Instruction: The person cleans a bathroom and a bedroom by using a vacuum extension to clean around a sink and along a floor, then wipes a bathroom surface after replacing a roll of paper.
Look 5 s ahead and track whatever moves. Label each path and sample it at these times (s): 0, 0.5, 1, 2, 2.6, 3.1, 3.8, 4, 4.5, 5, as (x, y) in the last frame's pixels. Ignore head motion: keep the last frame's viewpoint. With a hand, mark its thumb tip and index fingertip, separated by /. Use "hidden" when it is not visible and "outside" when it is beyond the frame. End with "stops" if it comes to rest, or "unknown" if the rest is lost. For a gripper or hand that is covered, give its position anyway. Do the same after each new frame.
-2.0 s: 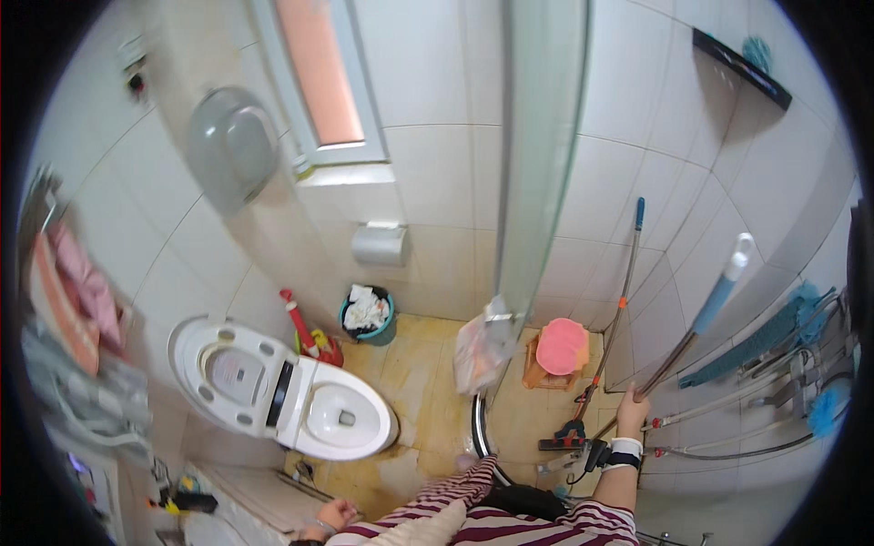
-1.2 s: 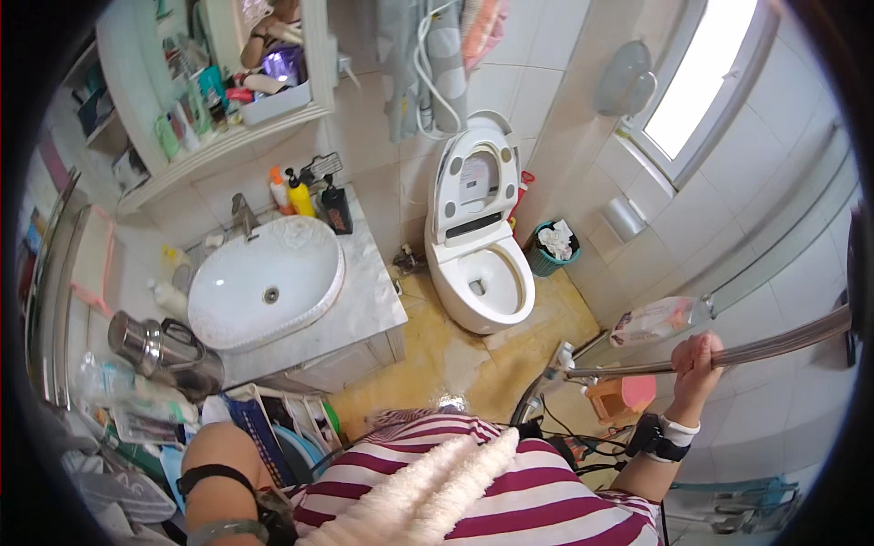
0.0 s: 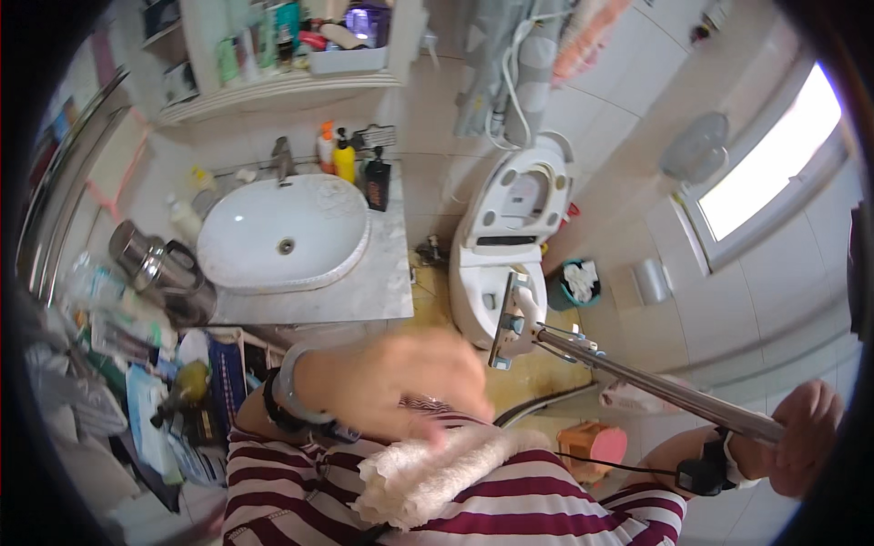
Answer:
flat mop with steel pole and light blue grip: (649, 382) (565, 259) (98, 288) (129, 269) (153, 276) (130, 208) (105, 272) (101, 277) (141, 252) (145, 257)
left hand: (445, 443)/(473, 414) (392, 413)/(396, 383) (233, 399)/(229, 372) (48, 292)/(70, 296) (67, 288)/(80, 304) (101, 221)/(120, 229) (104, 245)/(127, 241) (104, 246)/(126, 241) (96, 270)/(115, 280) (93, 273)/(111, 284)

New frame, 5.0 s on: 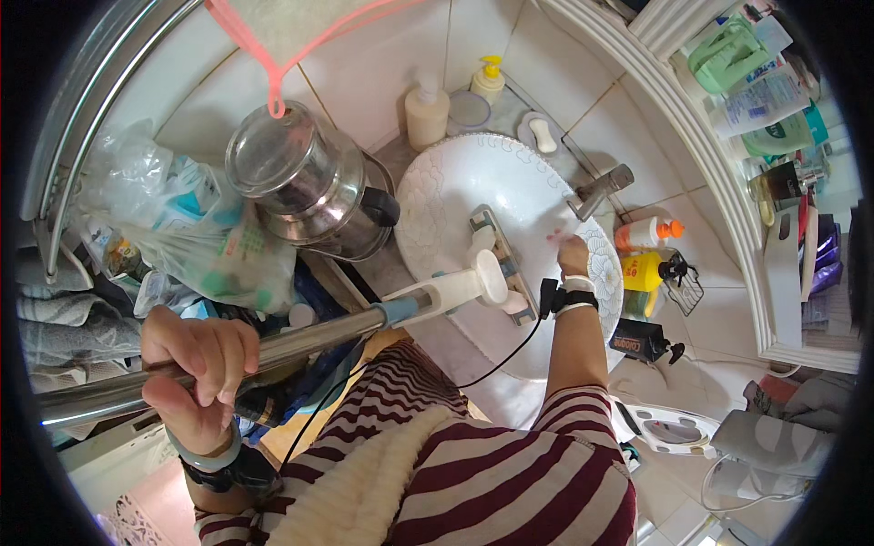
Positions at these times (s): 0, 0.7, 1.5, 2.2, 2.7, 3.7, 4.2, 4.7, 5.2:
flat mop with steel pole and light blue grip: (300, 341) (293, 348) (296, 353) (291, 356) (289, 354) (256, 406) (292, 373) (271, 386) (273, 399)
left hand: (142, 402)/(191, 364) (155, 412)/(204, 375) (159, 416)/(215, 381) (171, 416)/(225, 379) (177, 408)/(231, 373) (127, 509)/(159, 470) (198, 437)/(234, 403) (117, 512)/(133, 480) (135, 511)/(151, 475)
right hand: (551, 244)/(550, 241) (545, 238)/(546, 240) (558, 243)/(556, 231) (587, 224)/(563, 219) (579, 222)/(568, 221) (536, 256)/(525, 259) (584, 183)/(617, 168) (574, 206)/(582, 204) (596, 211)/(617, 193)

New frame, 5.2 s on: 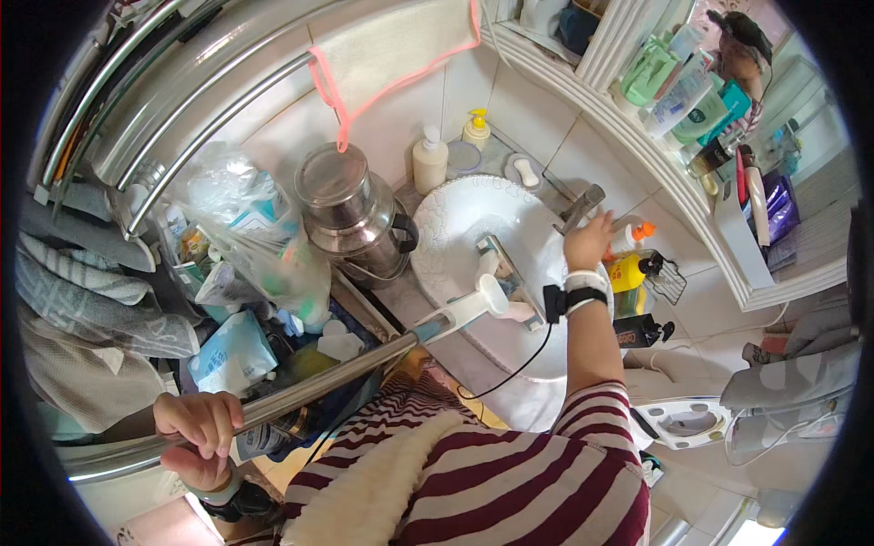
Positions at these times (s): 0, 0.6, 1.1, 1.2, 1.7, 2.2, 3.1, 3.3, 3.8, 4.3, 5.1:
flat mop with steel pole and light blue grip: (314, 386) (304, 396) (292, 411) (290, 412) (160, 545) (160, 545) (160, 545) (160, 545) (160, 545) (160, 545) (284, 420)
gray towel with white woven pattern: (102, 307) (102, 307) (102, 307) (102, 307) (102, 307) (102, 307) (65, 332) (58, 339) (62, 354) (81, 286) (90, 276)
left hand: (164, 471)/(191, 439) (166, 479)/(198, 446) (192, 488)/(223, 457) (193, 483)/(224, 454) (247, 497)/(220, 426) (160, 306)/(114, 345) (257, 402)/(210, 372) (280, 428)/(221, 385) (270, 421)/(198, 401) (269, 372)/(228, 336) (173, 509)/(219, 484)
right hand: (574, 228)/(590, 209) (473, 67)/(445, 81) (427, 54)/(414, 63) (438, 65)/(434, 82) (635, 29)/(416, 7) (110, 218)/(155, 121) (68, 156)/(91, 197) (102, 84)/(85, 169) (146, 56)/(97, 122) (212, 2)/(142, 59) (540, 190)/(570, 180)

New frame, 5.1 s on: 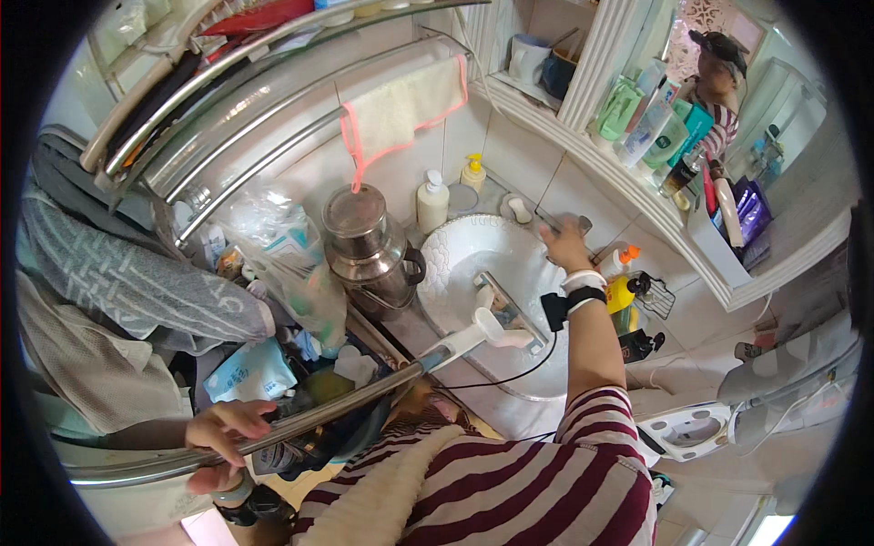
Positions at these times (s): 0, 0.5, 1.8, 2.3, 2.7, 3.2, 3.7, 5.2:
flat mop with steel pole and light blue grip: (307, 420) (328, 418) outside outside outside hidden hidden hidden
left hand: (192, 498)/(243, 475) (189, 507)/(230, 482) outside unknown
right hand: (525, 224)/(552, 214) (539, 255)/(561, 236) (426, 382)/(458, 385) (420, 433)/(434, 430) (381, 500)/(390, 492) (273, 474)/(271, 442) (151, 347)/(157, 302) unknown

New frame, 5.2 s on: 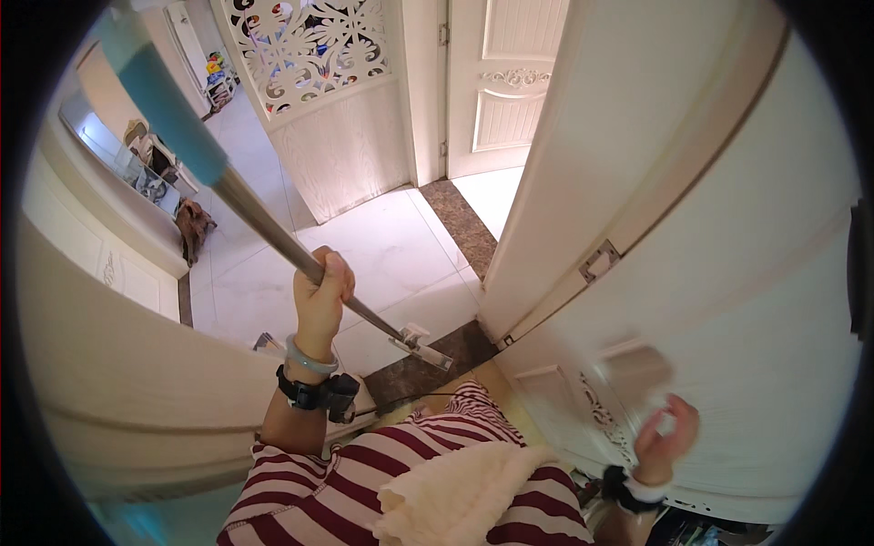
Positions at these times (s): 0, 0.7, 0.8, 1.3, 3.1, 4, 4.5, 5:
flat mop with steel pole and light blue grip: (307, 266) (339, 219) (335, 214) (396, 196) (514, 138) (560, 155) (604, 153) (623, 155)
left hand: (331, 253)/(335, 283) (336, 181)/(328, 190) (325, 176)/(317, 184) (308, 201)/(311, 204) (483, 143)/(482, 139) (449, 139)/(449, 143) (466, 124)/(465, 125) (502, 118)/(501, 120)
right hand: (660, 415)/(673, 404) (329, 252)/(348, 258) (329, 249)/(346, 252) (373, 231)/(382, 228) (485, 145)/(473, 147) (533, 168)/(530, 170) (581, 163)/(577, 165) (606, 169)/(602, 170)

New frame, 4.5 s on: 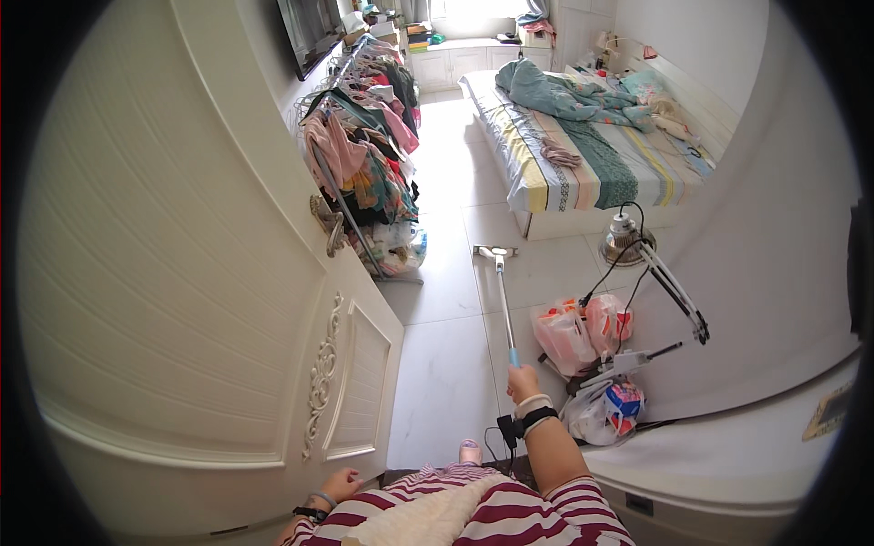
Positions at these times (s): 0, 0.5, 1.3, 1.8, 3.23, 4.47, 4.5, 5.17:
flat mop with steel pole and light blue grip: (507, 314) (502, 267) (503, 202) (493, 174) (471, 115) (451, 79) (450, 77) (424, 69)
left hand: (363, 485)/(356, 476) (366, 425)/(362, 417) (408, 295)/(404, 290) (414, 240)/(410, 239) (418, 139)/(415, 143) (418, 79)/(417, 80) (418, 78)/(416, 79) (402, 67)/(400, 68)
right hand: (509, 367)/(508, 373) (514, 314)/(515, 323) (514, 240)/(517, 248) (507, 204)/(512, 212) (482, 131)/(486, 137) (450, 90)/(452, 95) (446, 89)/(448, 93) (408, 81)/(408, 83)

